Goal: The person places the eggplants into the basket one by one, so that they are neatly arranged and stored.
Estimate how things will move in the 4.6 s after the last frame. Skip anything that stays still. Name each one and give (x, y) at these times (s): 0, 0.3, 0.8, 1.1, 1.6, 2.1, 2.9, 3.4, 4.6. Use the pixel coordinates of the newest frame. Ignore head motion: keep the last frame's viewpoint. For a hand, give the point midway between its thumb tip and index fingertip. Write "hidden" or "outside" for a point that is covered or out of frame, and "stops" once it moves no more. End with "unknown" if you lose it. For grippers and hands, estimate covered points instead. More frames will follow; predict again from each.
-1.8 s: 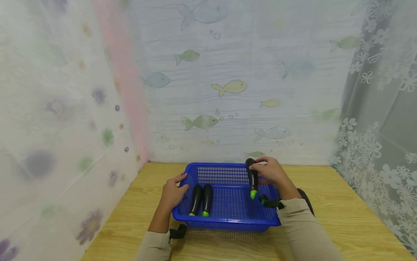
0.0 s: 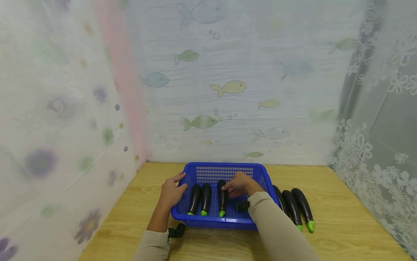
right hand: (223, 187) (219, 189) (218, 192) (219, 191) (219, 188) (221, 184) (234, 171) (253, 168) (295, 180)

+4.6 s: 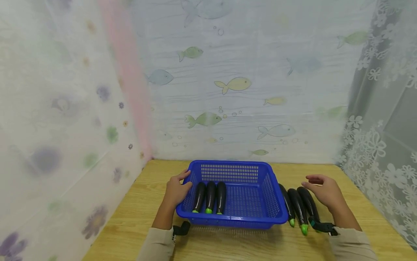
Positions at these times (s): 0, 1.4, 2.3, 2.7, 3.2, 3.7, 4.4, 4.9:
dark purple eggplant: (311, 205) (310, 205) (310, 196) (308, 189) (303, 182) (295, 176) (279, 173) (264, 176)
right hand: (302, 179) (303, 189) (303, 179) (301, 173) (298, 165) (291, 158) (275, 156) (260, 159)

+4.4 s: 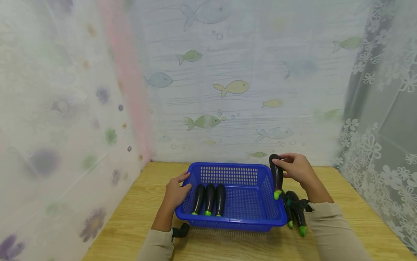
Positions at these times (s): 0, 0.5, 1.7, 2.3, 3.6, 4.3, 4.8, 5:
dark purple eggplant: (278, 175) (263, 178) (243, 189) (235, 195) (231, 200) stops
right hand: (273, 158) (259, 162) (239, 175) (235, 181) (230, 189) (231, 186) (233, 184) (233, 182)

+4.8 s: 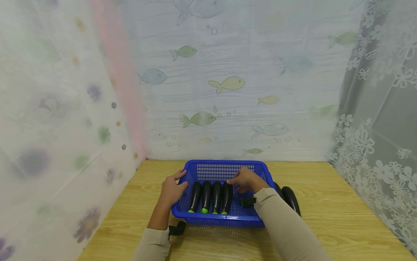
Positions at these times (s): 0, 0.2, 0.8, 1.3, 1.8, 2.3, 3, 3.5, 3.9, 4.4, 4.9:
right hand: (229, 181) (229, 179) (230, 170) (237, 166) (252, 165) (269, 167) (286, 177) (291, 185) (288, 188) stops

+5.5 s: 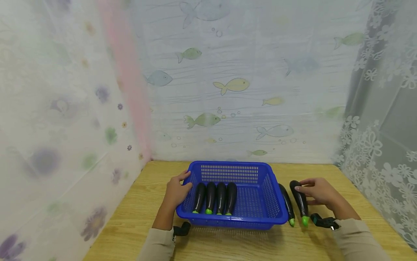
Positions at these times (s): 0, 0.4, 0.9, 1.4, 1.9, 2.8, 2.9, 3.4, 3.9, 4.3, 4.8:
dark purple eggplant: (300, 201) (298, 194) (292, 185) (280, 180) (268, 180) (250, 188) (248, 189) (246, 195) (243, 197) stops
right hand: (295, 184) (294, 177) (287, 169) (275, 164) (263, 164) (247, 173) (245, 174) (243, 181) (243, 184) stops

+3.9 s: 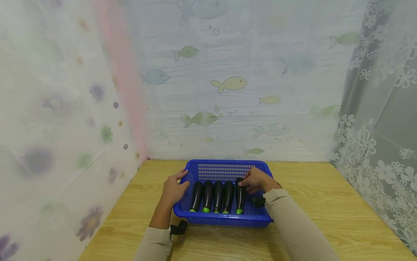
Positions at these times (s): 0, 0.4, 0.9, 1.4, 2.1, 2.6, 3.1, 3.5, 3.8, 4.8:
right hand: (240, 182) (240, 184) (239, 185) (238, 183) (239, 171) (251, 163) (270, 165) (280, 174) (282, 179) (275, 186)

